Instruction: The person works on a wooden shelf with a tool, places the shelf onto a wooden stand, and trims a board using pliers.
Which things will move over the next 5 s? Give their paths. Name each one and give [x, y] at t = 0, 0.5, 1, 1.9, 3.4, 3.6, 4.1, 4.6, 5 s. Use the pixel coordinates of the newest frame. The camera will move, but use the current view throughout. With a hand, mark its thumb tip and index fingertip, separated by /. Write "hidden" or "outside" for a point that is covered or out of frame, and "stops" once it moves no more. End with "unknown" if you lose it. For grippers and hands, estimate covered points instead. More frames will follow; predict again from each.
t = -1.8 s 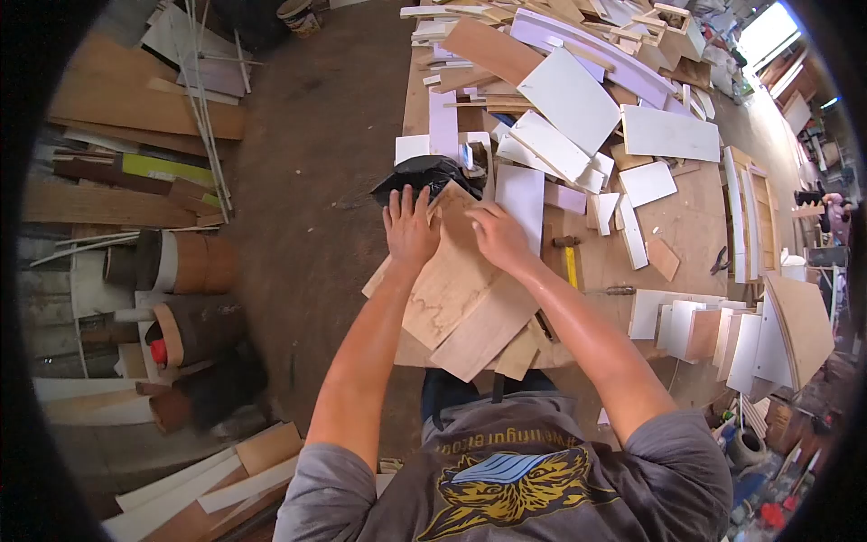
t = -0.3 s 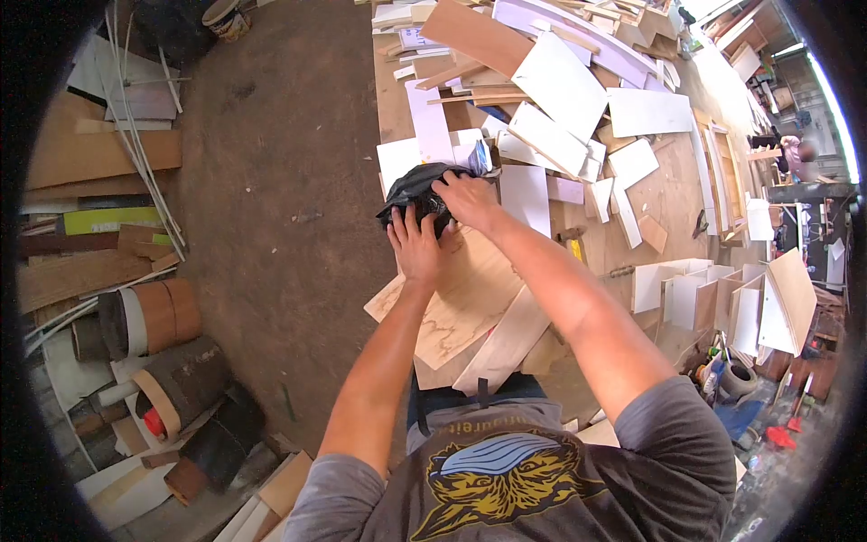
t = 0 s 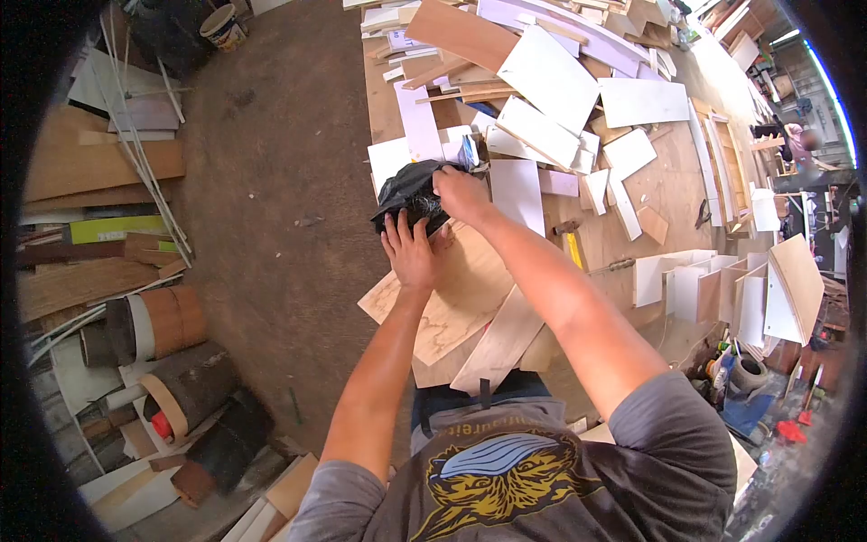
narrow plywood plank: [499, 344] [499, 344] [513, 337] [513, 251] [510, 287] stops
left hand: [444, 233]/[423, 218] [451, 256]/[425, 235] [526, 337]/[500, 328] [546, 279]/[526, 255] [775, 334]/[770, 322] [771, 333]/[764, 320] [769, 334]/[765, 321] [774, 342]/[763, 327] [699, 377]/[701, 366]
right hand: [443, 189]/[441, 184] [481, 202]/[477, 195] [554, 295]/[554, 293] [614, 285]/[613, 281] [767, 356]/[771, 348] [765, 355]/[766, 350] [765, 353]/[766, 350] [762, 358]/[762, 356] [708, 372]/[707, 369]

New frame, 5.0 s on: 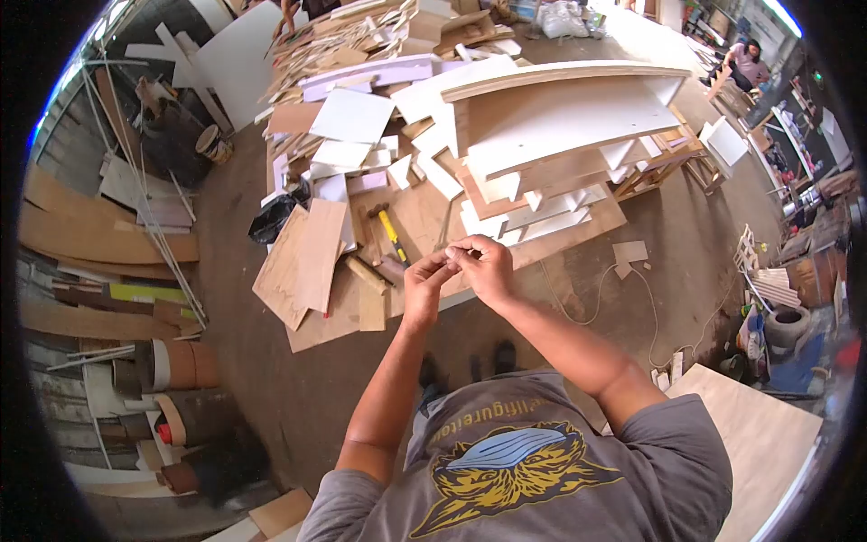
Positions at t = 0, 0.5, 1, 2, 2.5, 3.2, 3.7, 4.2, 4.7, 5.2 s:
long screwdriver: [444, 228] [443, 232] [454, 262] [643, 268] [643, 255] [650, 199] [604, 112] [563, 89] [542, 77] [520, 90]
left hand: [452, 262]/[456, 251] [376, 298]/[376, 292] [391, 275]/[391, 270] [557, 207]/[566, 200] [557, 202]/[564, 198] [557, 167]/[563, 163] [526, 139]/[537, 134] [522, 137]/[536, 135] [517, 148]/[509, 128] [526, 149]/[516, 133]
right hand: [452, 248]/[456, 248] [425, 260]/[431, 250] [450, 275]/[452, 257] [688, 315]/[692, 291] [693, 300]/[695, 277] [715, 243]/[714, 211] [640, 95]/[620, 72] [589, 43]/[576, 37] [587, 19]/[583, 13] [567, 35]/[546, 30]

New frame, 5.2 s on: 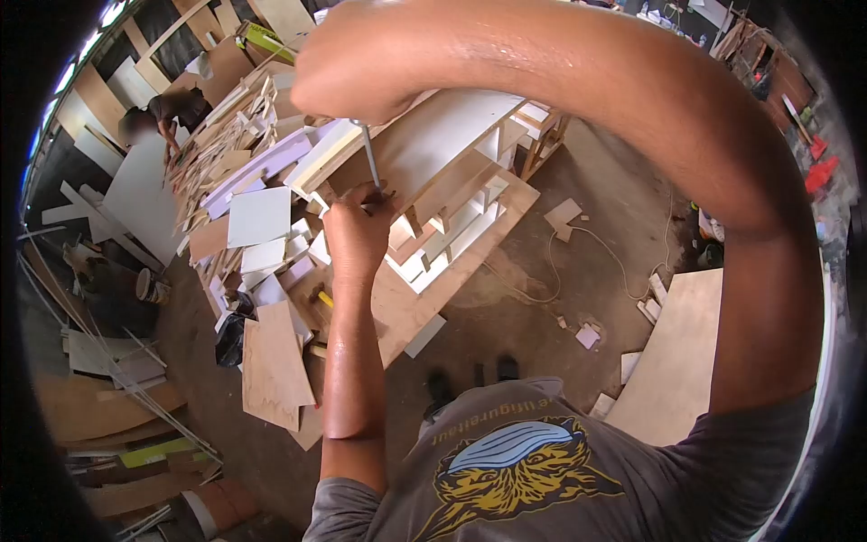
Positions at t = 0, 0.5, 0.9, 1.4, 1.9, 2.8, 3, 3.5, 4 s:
long screwdriver: [368, 146] [421, 100] [403, 112] [387, 118] [383, 121] [372, 136] [371, 128] [354, 134] [333, 137]
left hand: [395, 196]/[382, 185] [397, 185]/[386, 183] [390, 189]/[382, 188] [390, 189]/[383, 189] [391, 186]/[383, 188] [392, 187]/[384, 188] [390, 186]/[382, 190] [395, 214]/[374, 201] [345, 203]/[309, 174]
right hand: [368, 91]/[352, 94] [469, 45]/[452, 52] [437, 56]/[425, 64] [416, 64]/[411, 71] [403, 68]/[382, 75] [369, 78]/[378, 62] [374, 77]/[376, 65] [367, 76]/[370, 66] [351, 84]/[356, 74]

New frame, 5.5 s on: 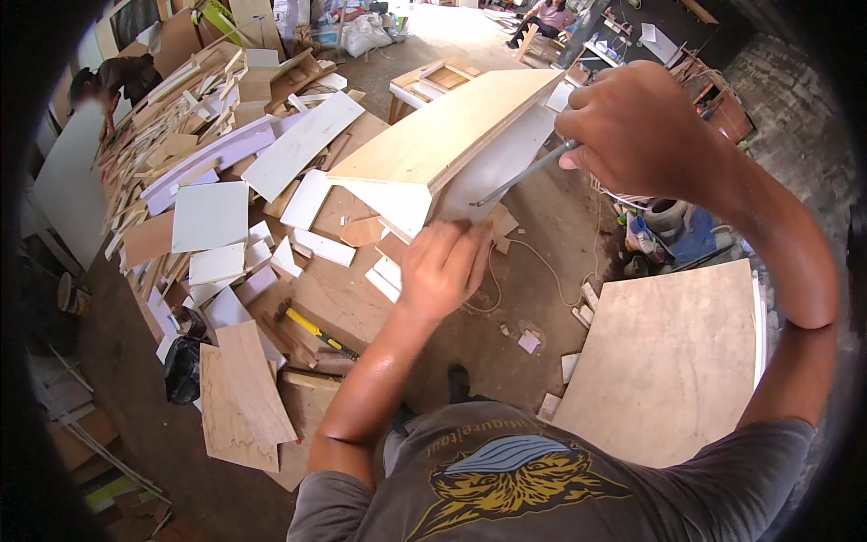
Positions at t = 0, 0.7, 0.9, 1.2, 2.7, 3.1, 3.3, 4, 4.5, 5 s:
long screwdriver: [532, 168] [538, 164] [539, 154] [530, 155] [562, 114] [534, 101] [555, 124] [541, 139] [512, 152] [505, 161]
left hand: [482, 248]/[479, 227] [473, 202]/[462, 210] [475, 199]/[464, 209] [477, 199]/[465, 210] [494, 182]/[481, 178] [496, 187]/[484, 182] [501, 208]/[486, 199] [454, 227]/[450, 215] [456, 225]/[398, 206] [456, 227]/[416, 204]
right hand: [579, 162]/[589, 138] [582, 140]/[585, 116] [570, 123]/[576, 106] [571, 124]/[566, 108] [571, 73]/[547, 27] [536, 47]/[537, 46] [566, 66]/[549, 48] [579, 99]/[559, 86] [558, 115]/[553, 94] [551, 122]/[543, 96]

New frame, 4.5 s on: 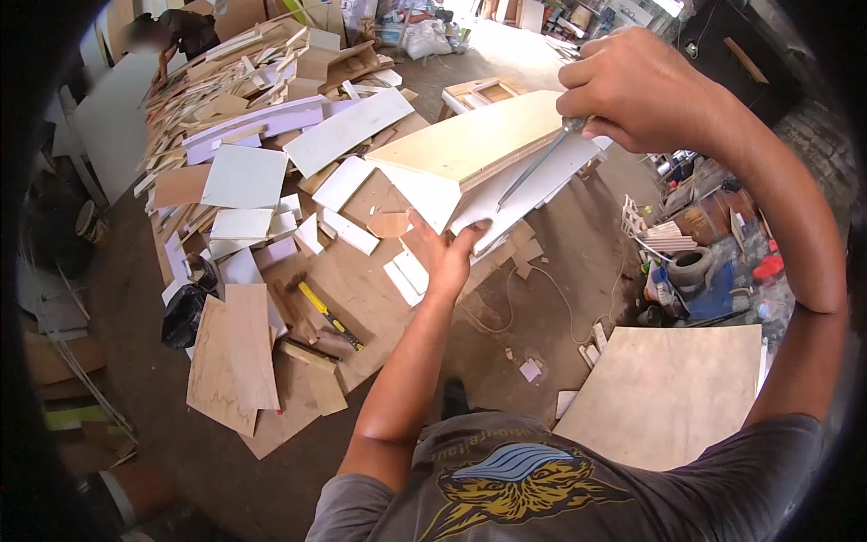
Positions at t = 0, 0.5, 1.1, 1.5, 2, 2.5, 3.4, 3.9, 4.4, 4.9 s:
long screwdriver: [542, 157] [534, 163] [535, 182] [545, 173] [551, 166] [561, 167] [537, 178] [538, 194] [542, 188] [546, 178]
left hand: [480, 227]/[428, 201] [479, 227]/[445, 200] [478, 225]/[426, 202] [478, 225]/[427, 200] [478, 229]/[432, 202] [477, 225]/[435, 197] [473, 223]/[437, 194] [466, 223]/[459, 207] [472, 230]/[435, 200] [474, 230]/[438, 200]
right hand: [590, 129]/[587, 108] [581, 133]/[577, 108] [598, 147]/[599, 126] [606, 158]/[606, 133] [604, 149]/[605, 129] [609, 162]/[606, 137] [598, 141]/[598, 132] [601, 152]/[599, 145] [596, 153]/[594, 144] [595, 137]/[592, 136]

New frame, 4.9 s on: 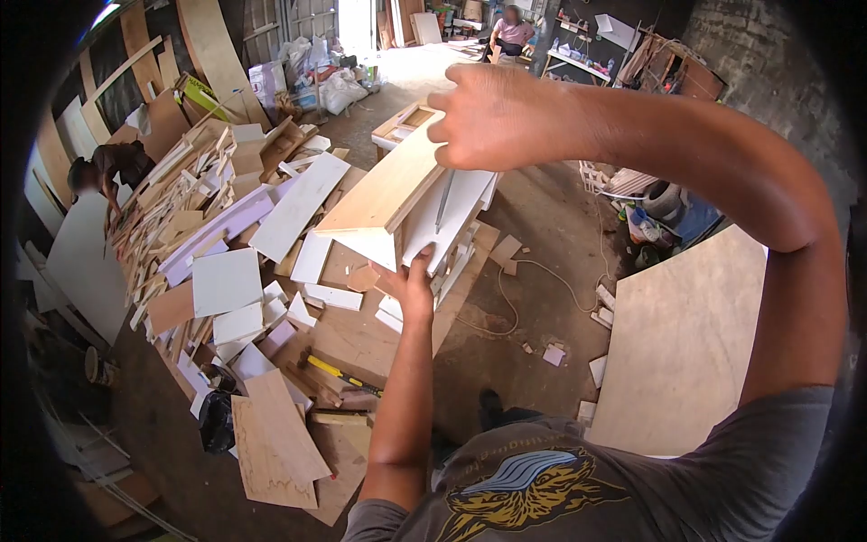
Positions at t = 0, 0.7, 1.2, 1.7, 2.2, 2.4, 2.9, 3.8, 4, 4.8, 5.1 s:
long screwdriver: [446, 194] [444, 199] [439, 198] [445, 182] [439, 183] [445, 191] [441, 177] [432, 182] [450, 183] [465, 183] [441, 186]
left hand: [426, 255]/[389, 241] [425, 256]/[393, 243] [426, 256]/[399, 237] [427, 251]/[394, 233] [429, 251]/[400, 232] [429, 252]/[391, 236] [424, 251]/[391, 235] [422, 252]/[385, 243] [421, 251]/[420, 247] stops
right hand: [471, 141]/[470, 141] [479, 154]/[466, 149] [469, 141]/[464, 130] [475, 148]/[469, 129] [476, 145]/[458, 127] [483, 140]/[472, 125] [453, 142]/[459, 125] [453, 138]/[440, 125] [485, 140]/[481, 123] [503, 157]/[492, 138] [485, 142]/[469, 123]

